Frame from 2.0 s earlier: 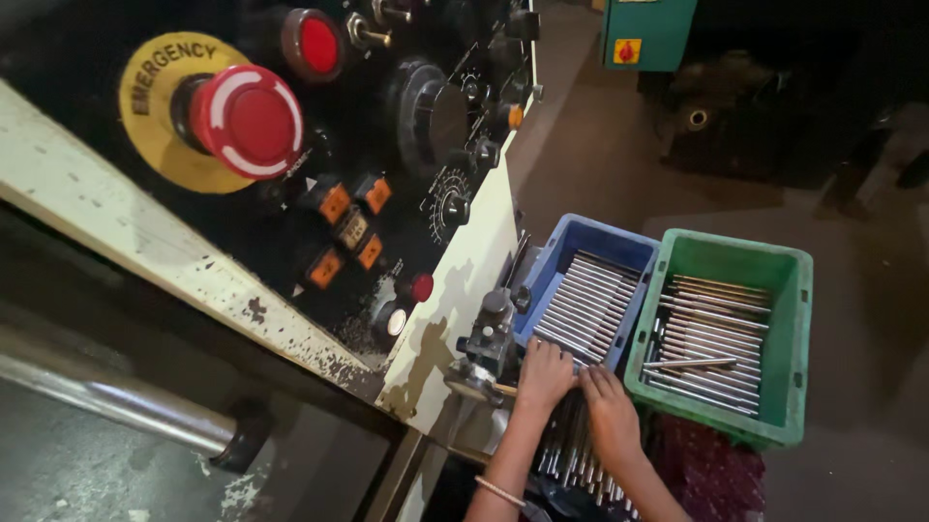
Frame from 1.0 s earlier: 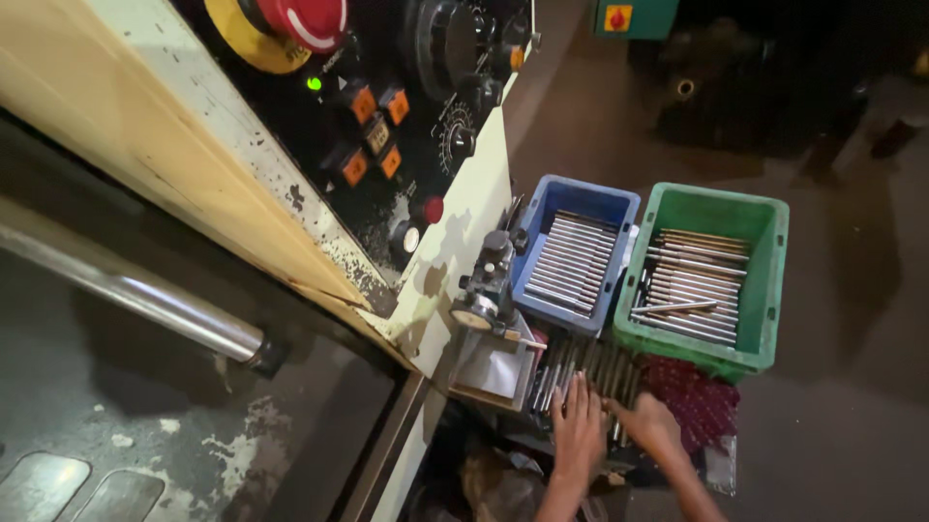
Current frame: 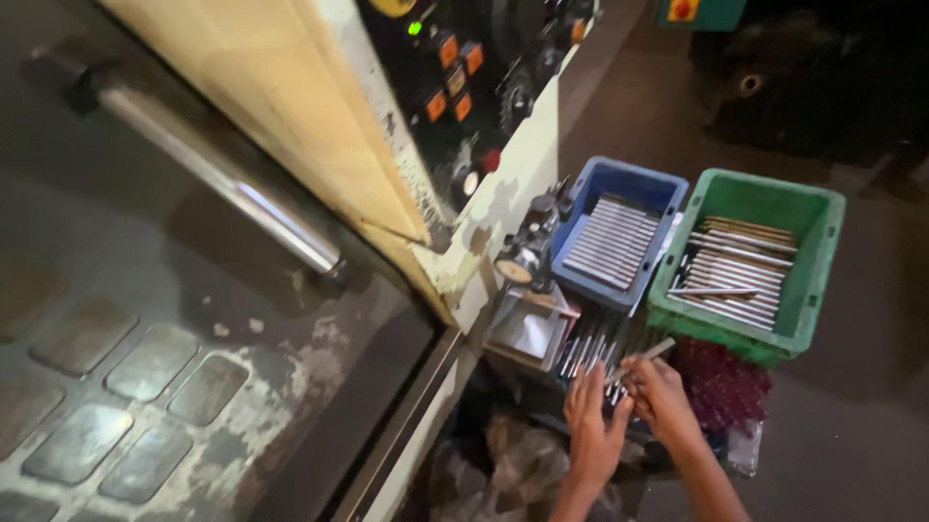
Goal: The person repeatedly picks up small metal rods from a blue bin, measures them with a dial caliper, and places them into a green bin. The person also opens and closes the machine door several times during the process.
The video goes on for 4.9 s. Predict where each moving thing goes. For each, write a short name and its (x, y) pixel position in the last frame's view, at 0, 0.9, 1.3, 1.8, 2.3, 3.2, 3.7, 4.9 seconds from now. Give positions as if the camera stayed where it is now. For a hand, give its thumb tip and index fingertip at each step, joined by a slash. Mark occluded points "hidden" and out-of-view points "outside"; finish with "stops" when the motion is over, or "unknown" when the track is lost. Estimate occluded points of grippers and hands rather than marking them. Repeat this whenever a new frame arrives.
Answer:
grey sliding machine door with handle: (160, 355) (160, 355) (160, 355) (160, 355) (160, 355) outside outside outside
small steel rod: (642, 358) outside hidden outside outside outside outside outside
left hand: (631, 394)/(597, 357) outside outside outside (165, 324)/(127, 300) (43, 497)/(57, 492) outside outside
right hand: (634, 355)/(622, 362) outside outside (7, 454)/outside (293, 417)/(306, 394) outside (216, 501)/(220, 509) outside

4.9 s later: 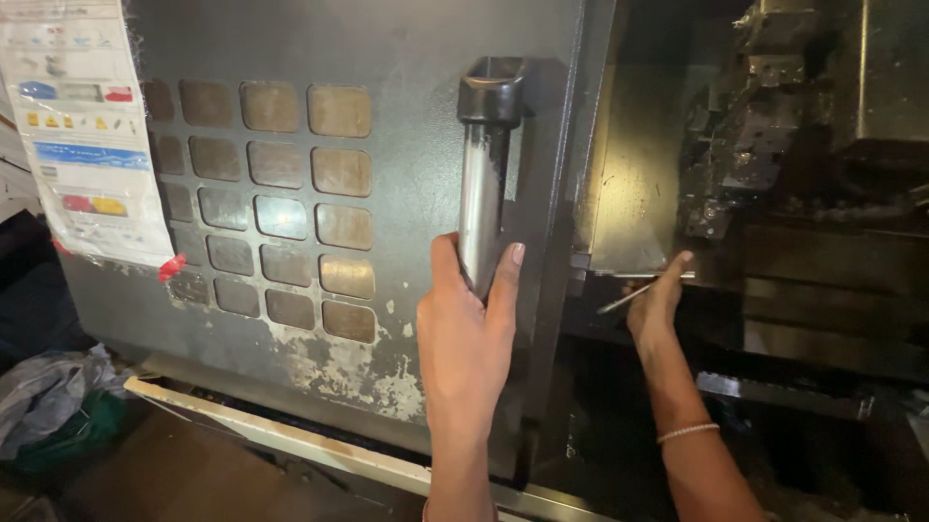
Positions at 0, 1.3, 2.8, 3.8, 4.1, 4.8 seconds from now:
grey sliding machine door with handle: (290, 225) (285, 196) (316, 191) (288, 217) (291, 247) (426, 283)
small steel rod: (630, 297) (484, 229) (529, 232) (533, 262) (533, 262) hidden
small steel rod: (646, 274) (488, 253) (543, 262) (546, 347) (612, 458) outside
left hand: (513, 247)/(476, 252) (378, 202)/(368, 204) (436, 207)/(414, 202) (425, 294)/(421, 265) (445, 348)/(445, 318) (738, 440)/(720, 405)
right hand: (690, 249)/(651, 251) (486, 228)/(490, 229) (536, 234)/(541, 233) (560, 324)/(555, 326) (621, 422)/(621, 426) outside

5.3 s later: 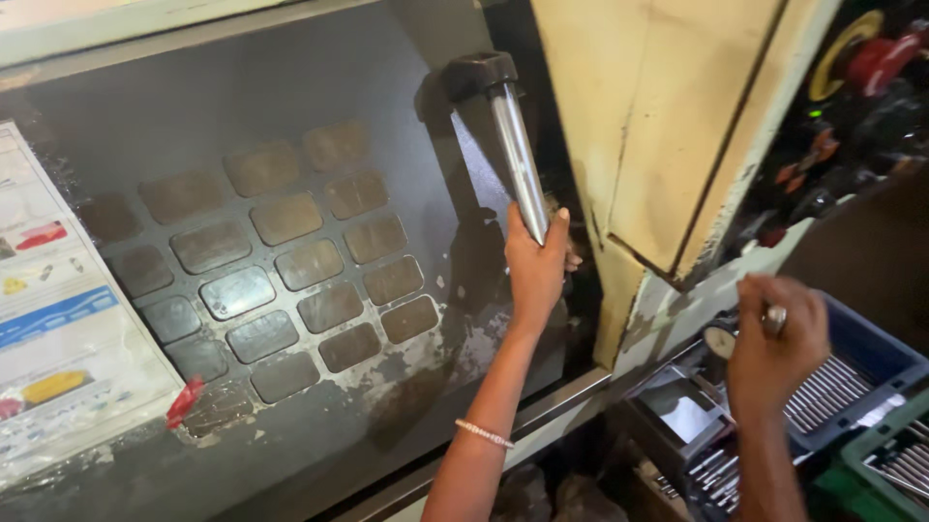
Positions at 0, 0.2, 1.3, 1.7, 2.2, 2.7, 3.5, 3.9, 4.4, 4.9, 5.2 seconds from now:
grey sliding machine door with handle: (261, 283) (294, 267) (333, 253) stops
small steel rod: (774, 318) (776, 260) (672, 366) (671, 358) (660, 359) (669, 345) (671, 336) (671, 344) (658, 360) (666, 343) (666, 339)
left hand: (564, 211)/(547, 212) (600, 189)/(581, 188) (602, 198)/(569, 175) (597, 206)/(560, 180) stops
right hand: (744, 285)/(750, 284) (766, 251)/(764, 231) (658, 375)/(658, 368) (652, 366)/(656, 359) (637, 371)/(643, 370) (647, 360)/(657, 357) (655, 345)/(663, 341) (649, 356)/(658, 344) (637, 371)/(642, 365) (646, 354)/(654, 342) (645, 344)/(653, 337)

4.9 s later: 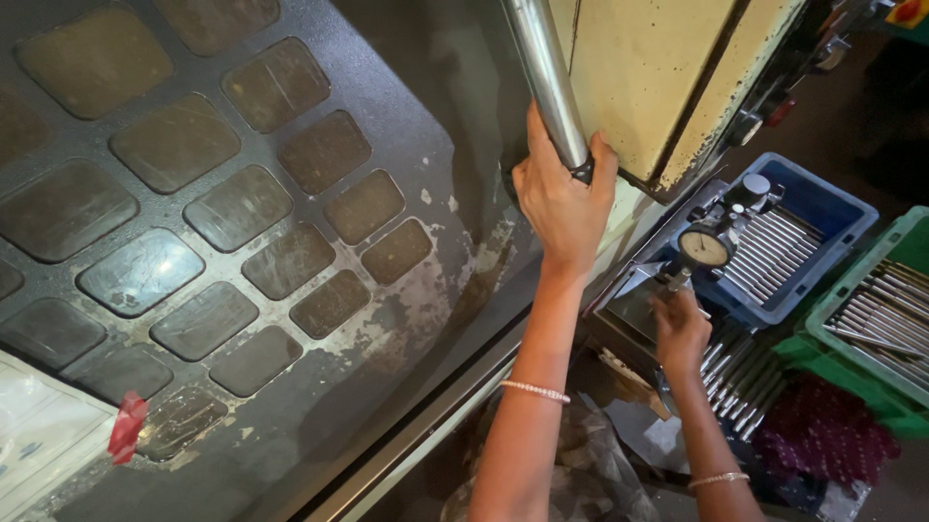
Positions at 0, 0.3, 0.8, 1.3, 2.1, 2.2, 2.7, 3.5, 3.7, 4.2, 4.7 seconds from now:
small steel rod: (678, 281) (678, 277) (668, 304) (679, 284) (688, 293) (732, 303) (696, 284) (669, 469) (711, 468) outside outside
flat metal snap gauge: hidden hidden hidden hidden hidden hidden hidden (640, 495) (674, 511) outside outside
left hand: (599, 139)/(536, 98) (600, 135)/(535, 97) (598, 137)/(533, 100) (599, 140)/(534, 103) (608, 141)/(543, 102) (611, 145)/(546, 104) (590, 332)/(580, 316) (614, 468)/(633, 477) (662, 493)/(674, 493) (644, 490)/(656, 503) (657, 519)/(669, 521)
right hand: (655, 298)/(663, 283) (654, 288)/(662, 277) (646, 314)/(651, 306) (654, 300)/(663, 295) (671, 289)/(679, 281) (699, 285)/(699, 288) (694, 291)/(698, 271) (655, 486)/(652, 478) (714, 479)/(684, 488) outside outside

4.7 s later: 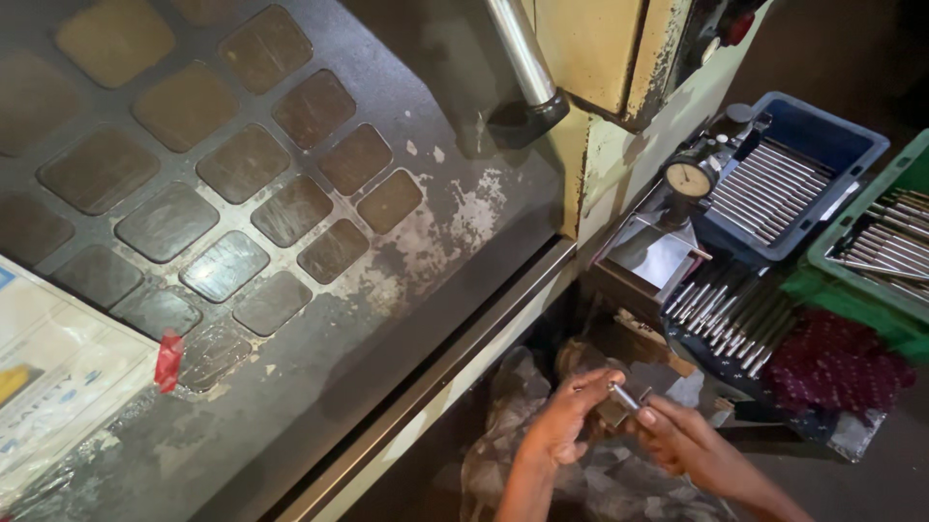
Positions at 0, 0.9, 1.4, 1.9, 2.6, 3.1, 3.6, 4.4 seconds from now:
small steel rod: (626, 397) (629, 430) (651, 432) (641, 428) (647, 399) (687, 362) (637, 370) (621, 382)
flat metal snap gauge: (615, 407) (625, 417) (650, 414) (653, 412) (592, 391) (626, 369) (608, 379) (607, 399)
left hand: (611, 378)/(623, 382) (610, 394)/(619, 408) (639, 392)/(643, 410) (638, 383)/(640, 391) (556, 367)/(575, 362) (585, 360)/(597, 376) (592, 356)/(604, 381) (602, 359)/(612, 382)
right hand: (646, 413)/(637, 428) (619, 446)/(620, 438) (629, 442)/(623, 435) (624, 435)/(625, 419) (621, 401)/(615, 412) (661, 368)/(651, 375) (669, 394)/(648, 365) (646, 414)/(638, 394)

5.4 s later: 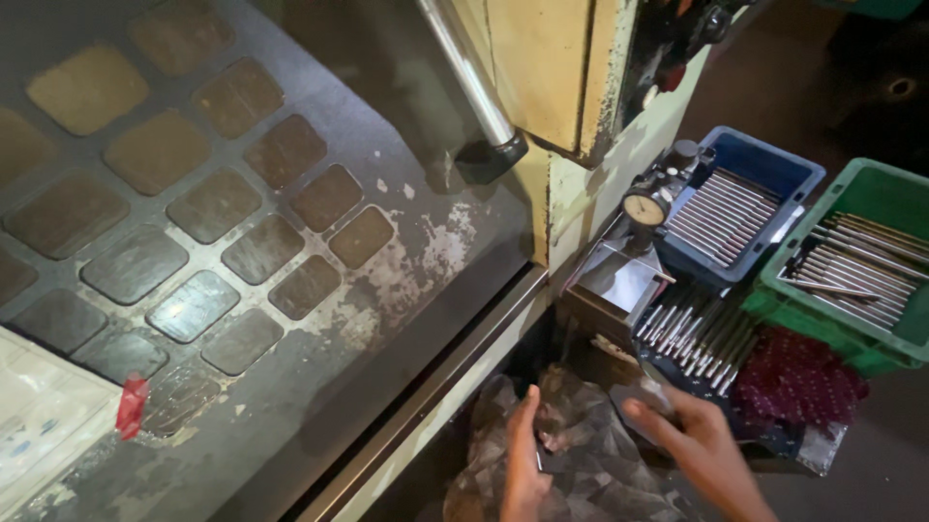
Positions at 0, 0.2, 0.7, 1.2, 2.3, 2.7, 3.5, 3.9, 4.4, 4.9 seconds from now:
small steel rod: (656, 391) (589, 398) (561, 417) (644, 244) (629, 248) (616, 255) (620, 224) (620, 222) (676, 216) (697, 213)
flat metal snap gauge: (541, 454) (577, 443) (566, 433) hidden hidden hidden hidden hidden hidden hidden
left hand: (532, 387)/(545, 401) (562, 395)/(575, 407) (502, 394)/(549, 382) (553, 359)/(557, 347) (541, 345)/(544, 342) (531, 353)/(534, 348) (542, 345)/(545, 342) (544, 344)/(545, 342) (539, 343)/(542, 342) (598, 327)/(602, 326)
right hand: (632, 412)/(632, 414) (583, 414)/(587, 412) (567, 444)/(573, 407) (648, 257)/(656, 247) (616, 255)/(619, 248) (603, 270)/(605, 262) (608, 238)/(612, 230) (607, 235)/(612, 225) (663, 227)/(662, 224) (676, 198)/(679, 202)

